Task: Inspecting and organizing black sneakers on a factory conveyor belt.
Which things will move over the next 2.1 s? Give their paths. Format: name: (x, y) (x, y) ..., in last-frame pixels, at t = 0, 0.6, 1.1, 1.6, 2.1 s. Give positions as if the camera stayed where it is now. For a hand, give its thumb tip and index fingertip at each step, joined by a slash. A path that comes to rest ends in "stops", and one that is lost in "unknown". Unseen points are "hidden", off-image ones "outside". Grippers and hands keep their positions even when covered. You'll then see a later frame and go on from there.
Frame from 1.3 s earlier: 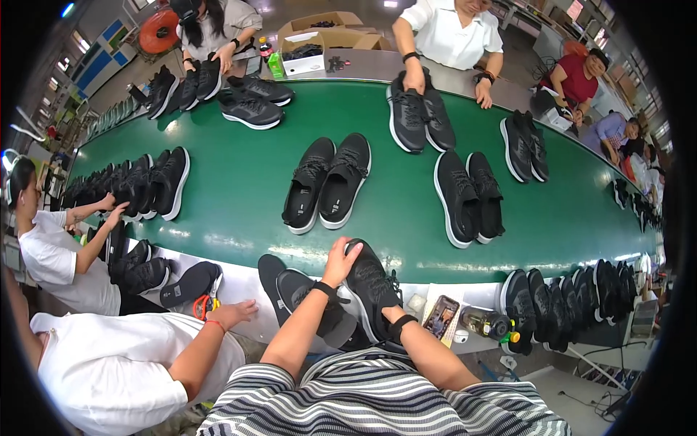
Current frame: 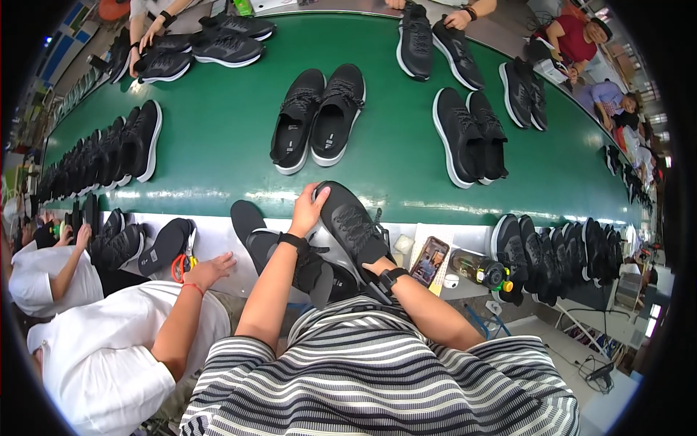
black sneaker with white sole: (353, 231) (349, 228) (315, 219) (326, 223) (333, 235)
dark insole: (376, 283) (377, 286) (362, 258) (355, 246) (347, 265)
left hand: (327, 189)/(321, 185) (324, 187)/(314, 184) (279, 182)/(276, 176) (287, 253)/(286, 250) (350, 321)/(334, 308)
right hand: (357, 251)/(355, 235) (351, 243)/(350, 229) (375, 259)/(366, 258) (376, 241)/(384, 209) (356, 273)/(365, 238)

